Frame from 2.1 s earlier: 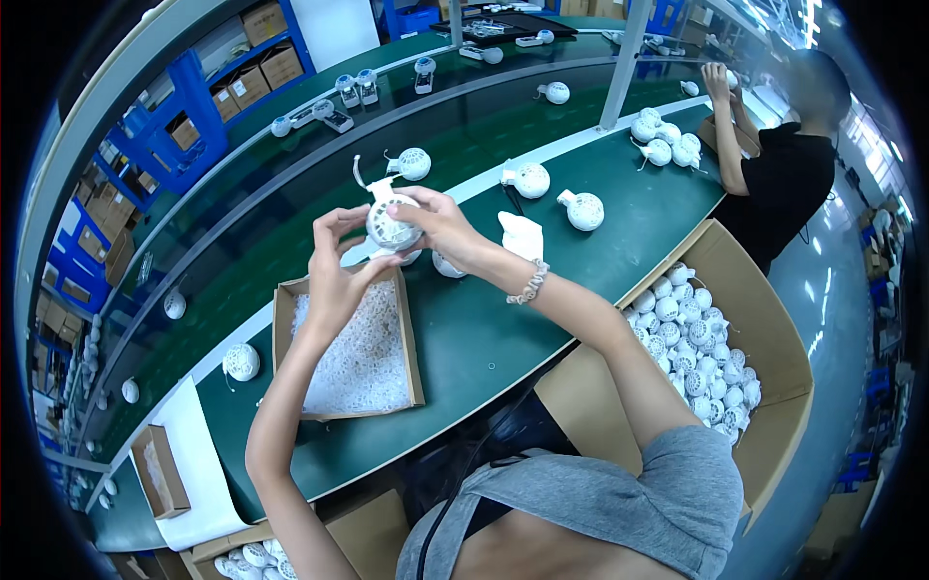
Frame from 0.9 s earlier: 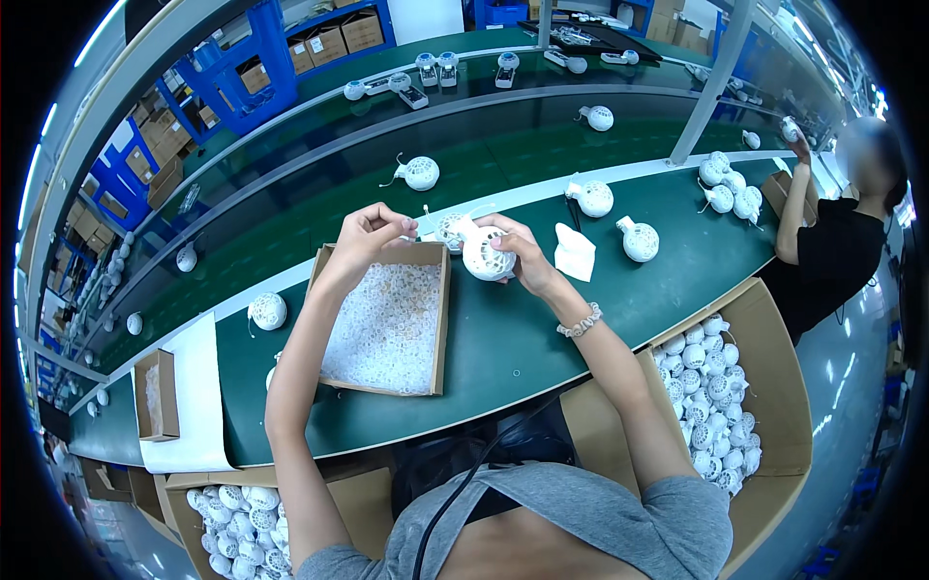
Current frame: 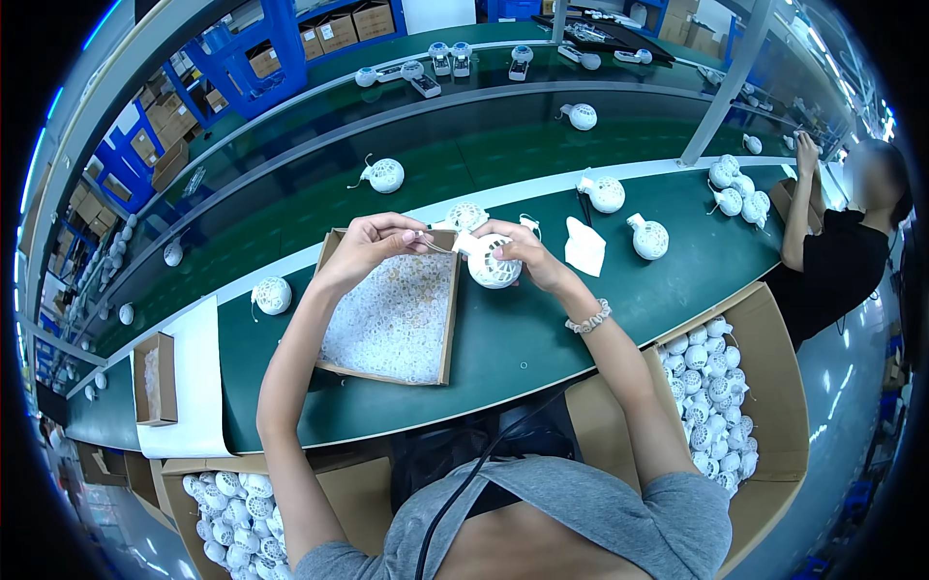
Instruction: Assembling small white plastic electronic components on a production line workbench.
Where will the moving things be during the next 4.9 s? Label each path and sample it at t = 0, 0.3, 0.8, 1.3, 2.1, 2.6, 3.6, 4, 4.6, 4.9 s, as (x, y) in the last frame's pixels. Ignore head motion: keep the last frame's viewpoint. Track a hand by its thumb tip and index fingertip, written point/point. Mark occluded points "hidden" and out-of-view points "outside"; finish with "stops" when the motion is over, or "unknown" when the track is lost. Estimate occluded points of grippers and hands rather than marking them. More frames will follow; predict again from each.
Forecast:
white round fan head with wire: (493, 260) (493, 264) (498, 253) (499, 243) (502, 251) (493, 261) (495, 233) (525, 236) (504, 253) (500, 242)
left hand: (417, 231)/(422, 231) (421, 243)/(426, 236) (443, 231)/(444, 224) (463, 228)/(461, 217) (459, 235)/(462, 225) (449, 246)/(452, 237) (431, 215)/(422, 184) (427, 257)/(423, 250) (398, 276)/(400, 269) (404, 276)/(402, 274)
right hand: (495, 253)/(471, 244) (495, 260)/(469, 248) (506, 235)/(476, 228) (506, 227)/(480, 222) (510, 235)/(487, 233) (496, 253)/(482, 245) (497, 239)/(495, 211) (518, 244)/(507, 210) (520, 215)/(475, 221) (519, 204)/(476, 199)

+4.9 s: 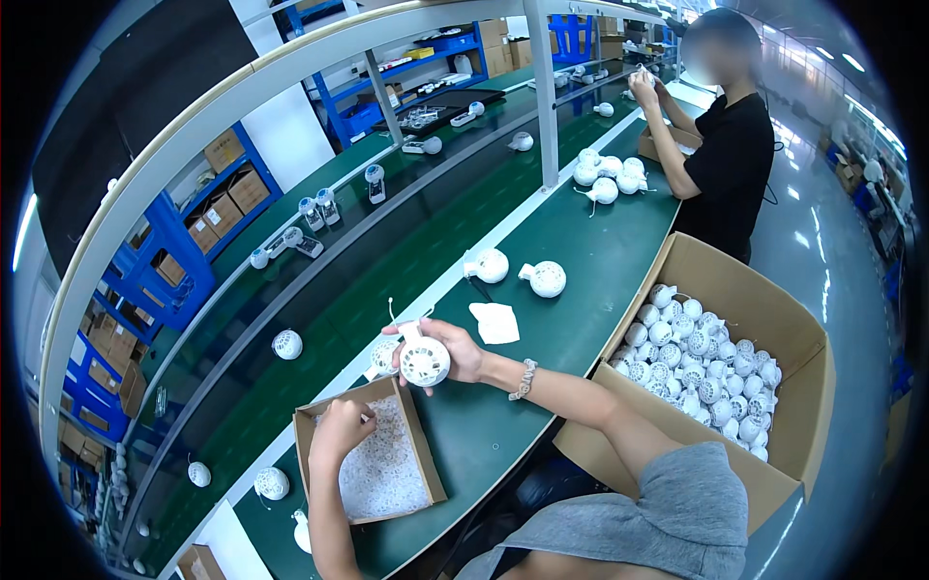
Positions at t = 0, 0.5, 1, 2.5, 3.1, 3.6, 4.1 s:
white round fan head with wire: (424, 361) (431, 355) (790, 266) (464, 322) (394, 354) (398, 357) (395, 361)
left hand: (370, 423)/(368, 421) (382, 422)/(375, 418) (383, 421)/(379, 417) (398, 389)/(397, 386) (376, 374)/(372, 365) (383, 384)/(381, 373) (378, 382)/(372, 369)
right hand: (420, 323)/(387, 337) (423, 318)/(394, 312) (787, 310)/(833, 334) (454, 325)/(413, 304) (392, 345)/(380, 321) (395, 347)/(382, 325) (392, 359)/(377, 336)

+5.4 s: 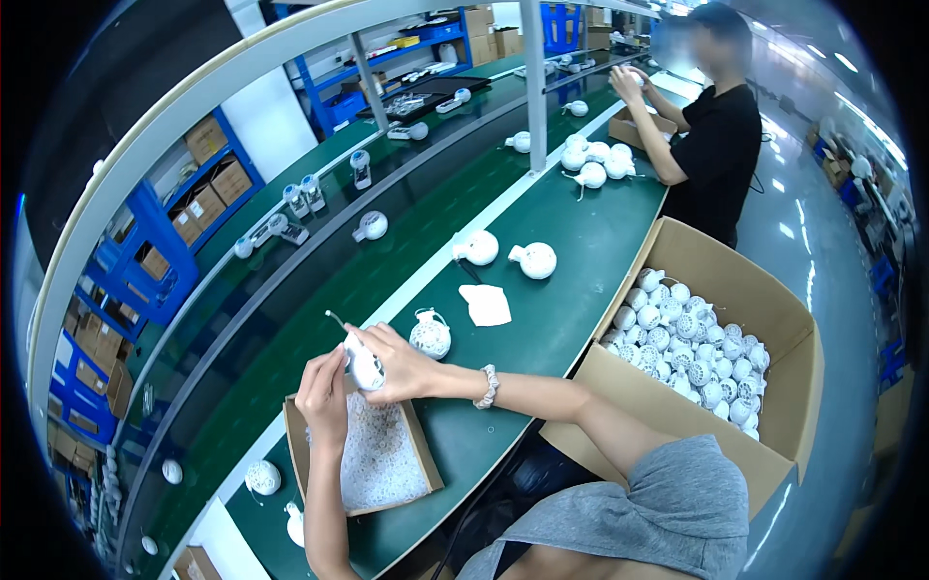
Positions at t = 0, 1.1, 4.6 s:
white round fan head with wire: (363, 364) (345, 362) (300, 329)
white round fan head with wire and blue center: (521, 142) (521, 142) (362, 226)
left hand: (343, 364)/(342, 351) (315, 364)/(312, 358) outside/(142, 509)
right hand: (364, 391)/(351, 326) (356, 376)/(328, 335) (360, 242)/(356, 214)

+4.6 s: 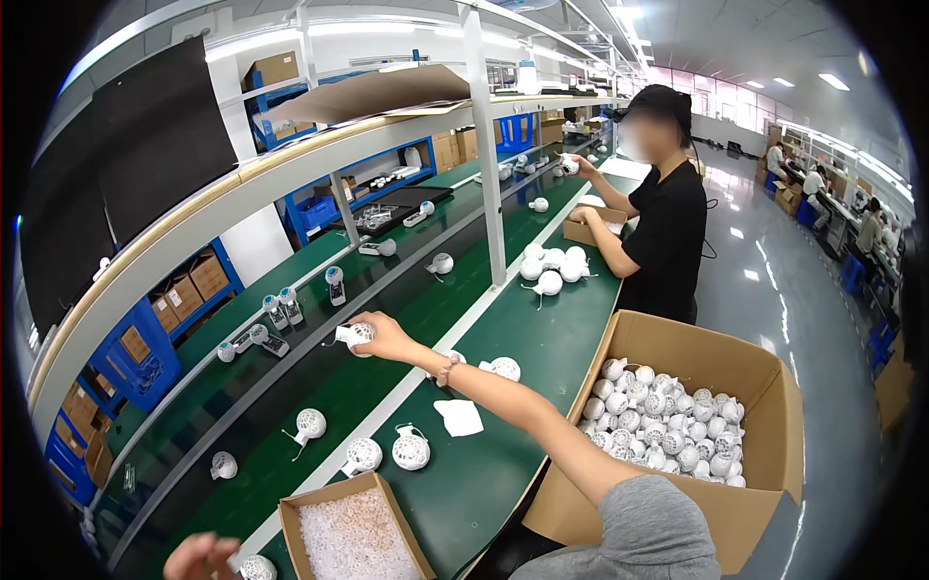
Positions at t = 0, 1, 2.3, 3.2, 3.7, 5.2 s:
white round fan head with wire and blue center: (359, 338) (368, 476) (348, 451) (346, 435) (360, 433) (376, 440)
left hand: outside/(174, 561) (358, 530)/(365, 525) (300, 466)/(294, 459) (326, 448)/(319, 439) (324, 451)/(317, 444) (304, 459)/(303, 458)
right hand: (357, 351)/(352, 325) (342, 481)/(329, 473) (338, 464)/(338, 457) (351, 456)/(338, 425) (346, 462)/(335, 429) (341, 479)/(328, 448)

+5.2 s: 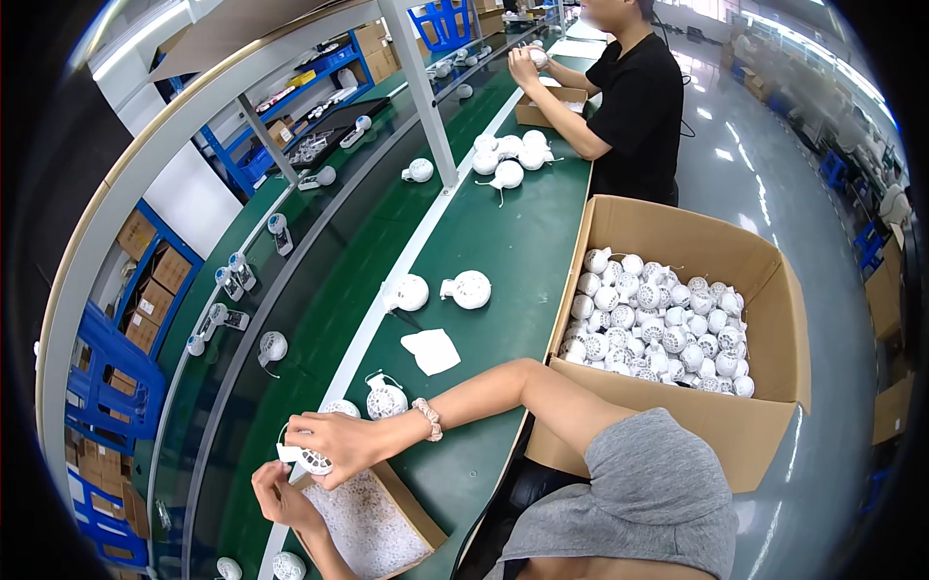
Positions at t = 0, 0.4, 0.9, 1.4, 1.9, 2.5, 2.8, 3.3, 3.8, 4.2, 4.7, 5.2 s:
white round fan head with wire and blue center: (315, 455) (314, 457) (301, 457) (313, 389) (323, 401) outside outside (321, 432) (330, 423) (329, 426) (342, 436) (350, 438)
left hand: (281, 461)/(279, 461) (298, 460)/(298, 463) (286, 457)/(278, 450) (370, 486)/(368, 477) (369, 480)/(362, 473) (327, 420)/(319, 409) (303, 418)/(305, 404) (283, 448)/(287, 432) (290, 446)/(289, 428) (299, 443)/(299, 430) (300, 442)/(300, 434) (306, 449)/(303, 441)
right hand: (321, 471)/(296, 445) (331, 463)/(306, 443) (323, 463)/(293, 438) (285, 380)/(283, 384) (282, 383)/(287, 392) (312, 386)/(302, 387) (314, 393)/(301, 391) (299, 433)/(291, 438) (302, 427)/(297, 435) (294, 421)/(298, 431) (290, 428)/(313, 430) (296, 434)/(317, 441)

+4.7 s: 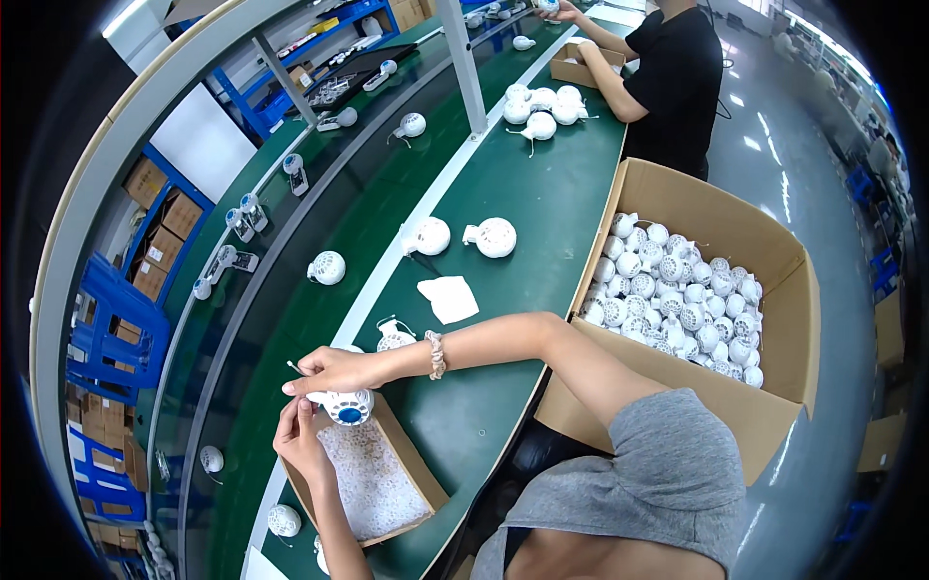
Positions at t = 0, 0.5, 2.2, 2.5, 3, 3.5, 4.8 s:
white round fan head with wire and blue center: (347, 405) (356, 407) (294, 311) (281, 348) stops
white round fan head with wire: (328, 267) (328, 267) (328, 267) (328, 267) (268, 384) (244, 446) (314, 346)
right hand: (290, 389)/(315, 390) (296, 395)/(319, 402) (319, 288)/(306, 268) (329, 283)/(294, 258) unknown

